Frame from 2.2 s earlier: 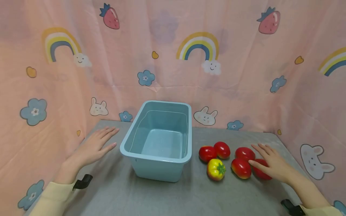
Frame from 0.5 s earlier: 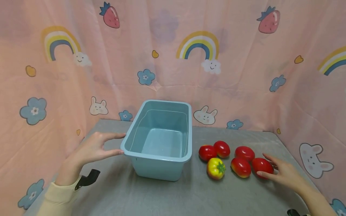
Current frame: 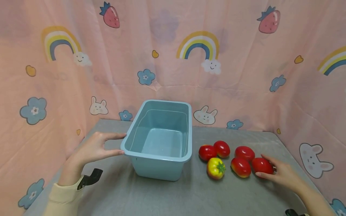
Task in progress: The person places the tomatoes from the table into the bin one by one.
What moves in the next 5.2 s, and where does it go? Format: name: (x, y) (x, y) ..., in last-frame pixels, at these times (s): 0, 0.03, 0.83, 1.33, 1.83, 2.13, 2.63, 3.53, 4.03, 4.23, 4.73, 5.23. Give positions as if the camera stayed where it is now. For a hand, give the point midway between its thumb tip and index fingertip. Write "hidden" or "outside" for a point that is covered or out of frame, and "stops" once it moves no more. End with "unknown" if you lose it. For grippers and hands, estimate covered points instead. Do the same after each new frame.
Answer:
red tomato: (263, 167) (263, 167) (262, 167) (263, 167) (263, 165) (263, 164) (260, 161) (252, 156) (249, 152) (248, 150) (248, 146) (245, 141)
right hand: (262, 164) (262, 164) (261, 164) (262, 164) (263, 162) (263, 162) (260, 158) (252, 153) (249, 149) (249, 148) (248, 143) (245, 139)

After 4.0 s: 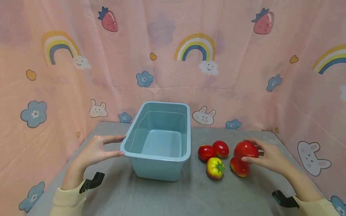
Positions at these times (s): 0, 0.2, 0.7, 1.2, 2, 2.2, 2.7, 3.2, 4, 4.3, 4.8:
red tomato: (247, 151) (246, 149) (246, 144) (243, 140) (235, 132) (232, 131) (226, 127) (220, 124) (209, 120) (204, 119) (197, 116)
right hand: (248, 148) (247, 147) (246, 142) (243, 138) (236, 132) (234, 130) (227, 126) (221, 123) (210, 119) (206, 118) (198, 115)

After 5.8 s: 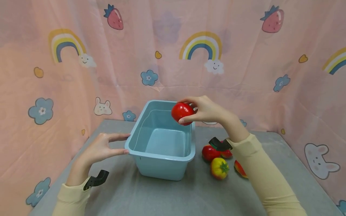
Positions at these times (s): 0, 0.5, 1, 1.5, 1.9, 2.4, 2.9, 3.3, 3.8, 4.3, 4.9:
red tomato: (183, 113) (174, 115) (167, 116) (164, 118) (161, 123) (162, 134) (164, 145) (165, 155) stops
right hand: (184, 112) (176, 114) (169, 115) (166, 117) (164, 117) (169, 117) (182, 117) (190, 120) (202, 122) (213, 126) (225, 131)

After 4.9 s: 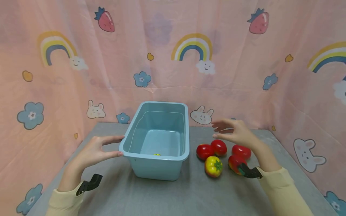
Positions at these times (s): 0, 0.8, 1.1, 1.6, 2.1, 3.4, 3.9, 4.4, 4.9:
right hand: (217, 130) (229, 138) (232, 142) (238, 147) (243, 152) (238, 160) (238, 161) (239, 158) (239, 155)

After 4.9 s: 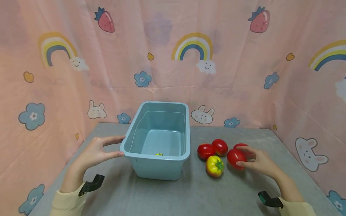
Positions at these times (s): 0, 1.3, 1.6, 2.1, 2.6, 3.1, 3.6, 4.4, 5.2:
red tomato: (236, 159) (232, 151) (230, 149) (224, 144) (219, 140) (214, 136) (209, 132) (199, 126) (187, 120)
right hand: (240, 155) (235, 147) (233, 145) (228, 140) (224, 136) (219, 133) (215, 129) (205, 124) (192, 118)

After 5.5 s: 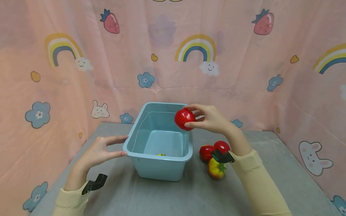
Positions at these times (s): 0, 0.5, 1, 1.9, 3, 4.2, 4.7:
red tomato: (185, 119) (176, 119) (174, 147) stops
right hand: (190, 117) (182, 116) (177, 117) (197, 125) (213, 140) (223, 157) (222, 164)

